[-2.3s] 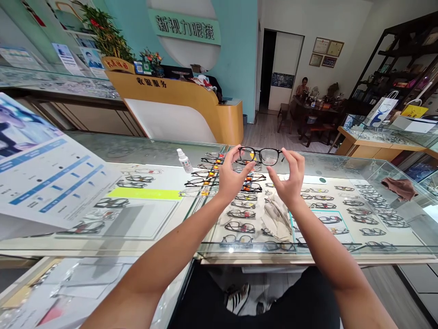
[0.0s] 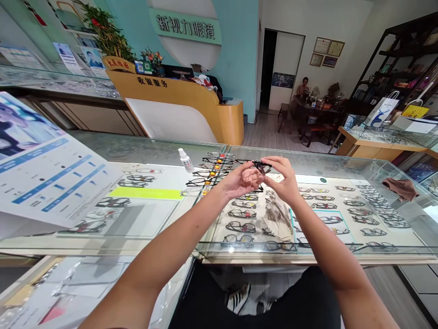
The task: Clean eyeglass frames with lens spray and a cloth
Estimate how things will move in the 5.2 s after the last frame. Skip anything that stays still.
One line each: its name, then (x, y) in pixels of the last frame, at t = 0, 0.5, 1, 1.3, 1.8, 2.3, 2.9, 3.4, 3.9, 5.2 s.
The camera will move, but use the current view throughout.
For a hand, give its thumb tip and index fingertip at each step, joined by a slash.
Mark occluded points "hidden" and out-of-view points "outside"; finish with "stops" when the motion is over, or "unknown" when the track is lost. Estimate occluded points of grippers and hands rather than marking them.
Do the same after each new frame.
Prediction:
black round eyeglasses: (259, 166) (268, 160) (282, 157) (278, 157) (235, 140) (219, 149) stops
thin-rimmed eyeglasses with yellow tag: (203, 193) (203, 193) (203, 193) (203, 193) (203, 193) (203, 193) (203, 193) (203, 193) (203, 193) (192, 200)
left hand: (256, 159)/(258, 169) (262, 163)/(266, 180) (260, 220)/(258, 219) (266, 215)/(263, 219) (265, 221)/(257, 215) (268, 224)/(267, 222) (267, 220)/(262, 218) (271, 219)/(253, 215) (198, 182)/(190, 190) (194, 200)/(187, 197)
right hand: (258, 175)/(257, 161) (265, 168)/(263, 165) (276, 160)/(279, 159) (278, 157)/(279, 162) (239, 140)/(241, 141) (225, 147)/(226, 151) (309, 198)/(307, 196) (343, 246)/(336, 228) (338, 248)/(337, 229) (339, 249)/(339, 231)

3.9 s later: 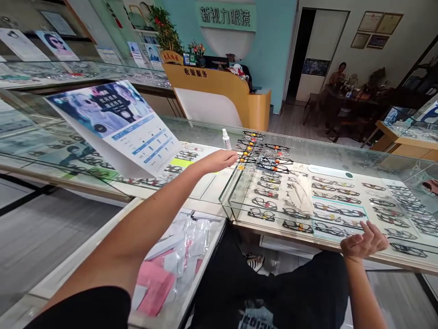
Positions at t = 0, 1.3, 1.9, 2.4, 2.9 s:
thin-rimmed eyeglasses with yellow tag: (240, 166) (231, 171) (181, 249) (208, 204) (222, 189)
left hand: (237, 158)/(230, 163) (232, 172)/(226, 169) (163, 257)/(169, 243) (201, 210)/(199, 210) (219, 195)/(219, 197)

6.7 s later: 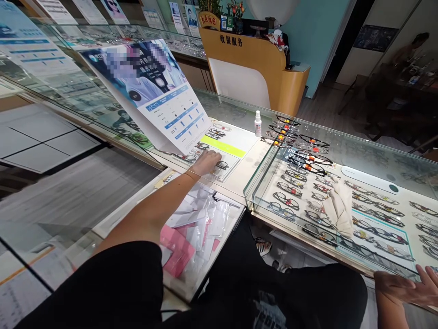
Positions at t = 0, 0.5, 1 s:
left hand: (214, 165)/(219, 161) (202, 210)/(199, 208) (268, 154)/(271, 154)

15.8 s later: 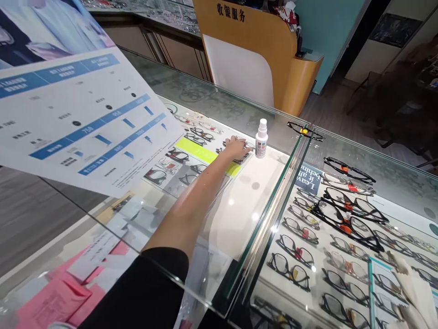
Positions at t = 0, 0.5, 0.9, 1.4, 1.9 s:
left hand: (249, 150)/(245, 147) (240, 159)/(242, 164) (215, 222)/(201, 233) outside (324, 177)/(315, 175)

